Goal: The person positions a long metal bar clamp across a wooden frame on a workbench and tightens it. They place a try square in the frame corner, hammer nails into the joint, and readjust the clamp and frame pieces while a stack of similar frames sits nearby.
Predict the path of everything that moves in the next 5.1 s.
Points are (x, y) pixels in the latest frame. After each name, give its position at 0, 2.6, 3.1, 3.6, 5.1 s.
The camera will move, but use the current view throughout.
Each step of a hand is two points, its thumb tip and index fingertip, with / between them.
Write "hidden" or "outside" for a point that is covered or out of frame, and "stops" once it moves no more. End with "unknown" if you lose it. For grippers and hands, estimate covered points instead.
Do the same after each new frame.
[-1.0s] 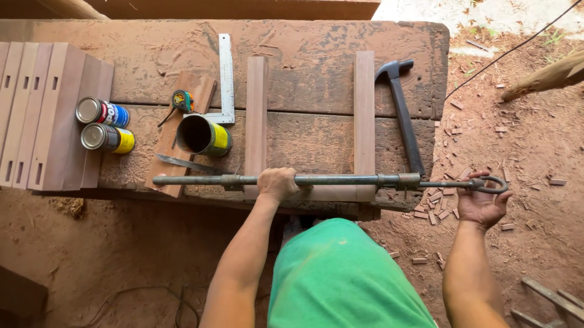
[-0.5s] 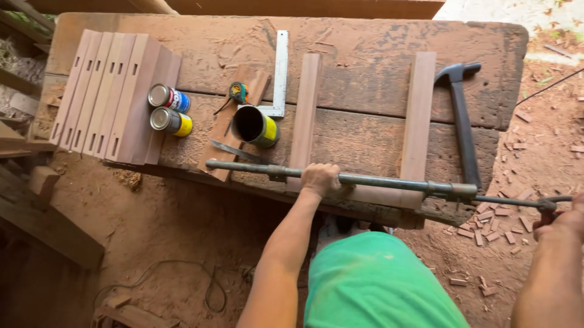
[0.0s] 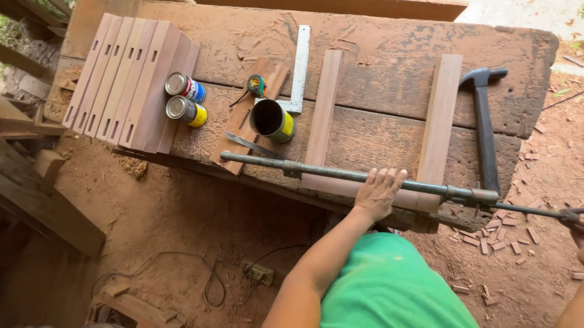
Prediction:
long metal bar clamp: (388, 181) (382, 167) stops
dark claw hammer: (485, 130) hidden (424, 286) (435, 289) (463, 306)
left hand: (394, 204)/(402, 172) (291, 110)/(290, 112) (269, 107)/(272, 106) (299, 129)/(300, 120) (422, 188)/(422, 183)

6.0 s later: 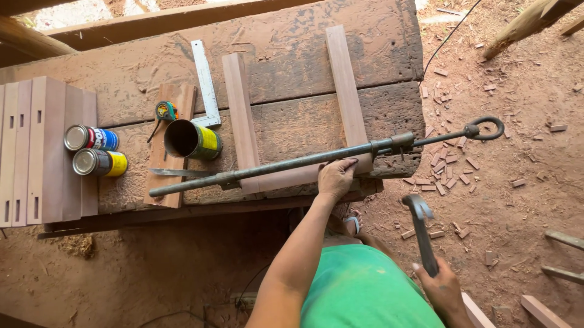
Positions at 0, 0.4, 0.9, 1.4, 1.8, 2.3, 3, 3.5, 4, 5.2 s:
dark claw hammer: (424, 241) (400, 203) (399, 204) (422, 207) (389, 203) (400, 201) (389, 203) (410, 201) (484, 253) (442, 208)
left hand: (354, 165)/(355, 161) (354, 166)/(357, 161) (354, 167)/(356, 162) (345, 172)/(336, 158) (321, 172)/(328, 147) (331, 169)/(329, 147) (336, 174)/(330, 147) (337, 171)/(331, 145) (326, 169)/(331, 146) (332, 171)/(330, 146)
right hand: (416, 268)/(423, 265) (400, 230)/(404, 207) (401, 233)/(401, 216) (413, 238)/(413, 223) (389, 222)/(390, 226) (395, 229)/(398, 230) (388, 221)/(388, 228) (399, 231)/(400, 225) (429, 250)/(431, 232) (411, 230)/(410, 227)

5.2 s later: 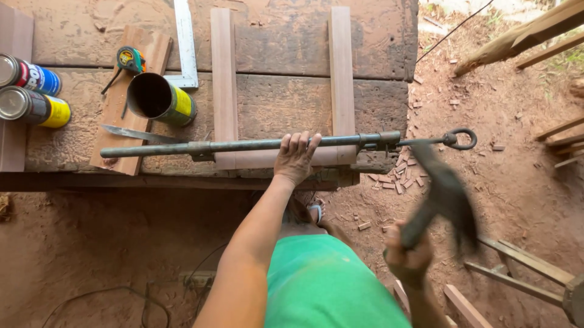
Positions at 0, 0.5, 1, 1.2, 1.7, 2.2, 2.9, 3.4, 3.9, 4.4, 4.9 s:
dark claw hammer: (425, 214) (365, 201) (366, 200) (372, 198) (379, 204) (449, 259) (414, 230) (408, 206) (392, 197) (368, 196) (358, 195)
right hand: (391, 232)/(392, 229) (358, 223)/(362, 229) (355, 220)/(361, 224) (360, 222)/(367, 229) (362, 213)/(369, 207) (405, 240)/(417, 230) (387, 220)/(387, 221) (385, 216)/(389, 211) (375, 212)/(379, 218) (353, 207)/(363, 211) (351, 205)/(360, 209)

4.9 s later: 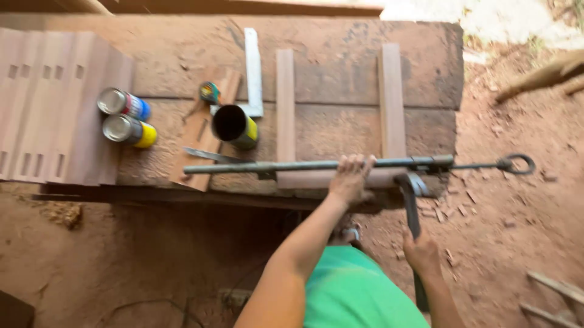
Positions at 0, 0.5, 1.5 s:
dark claw hammer: (413, 223) (413, 225) (398, 228)
left hand: (372, 194)/(369, 155) (235, 124)/(239, 125) (222, 113)/(218, 115)
right hand: (406, 232)/(415, 237) (402, 234)/(405, 252) (389, 220)/(389, 239)

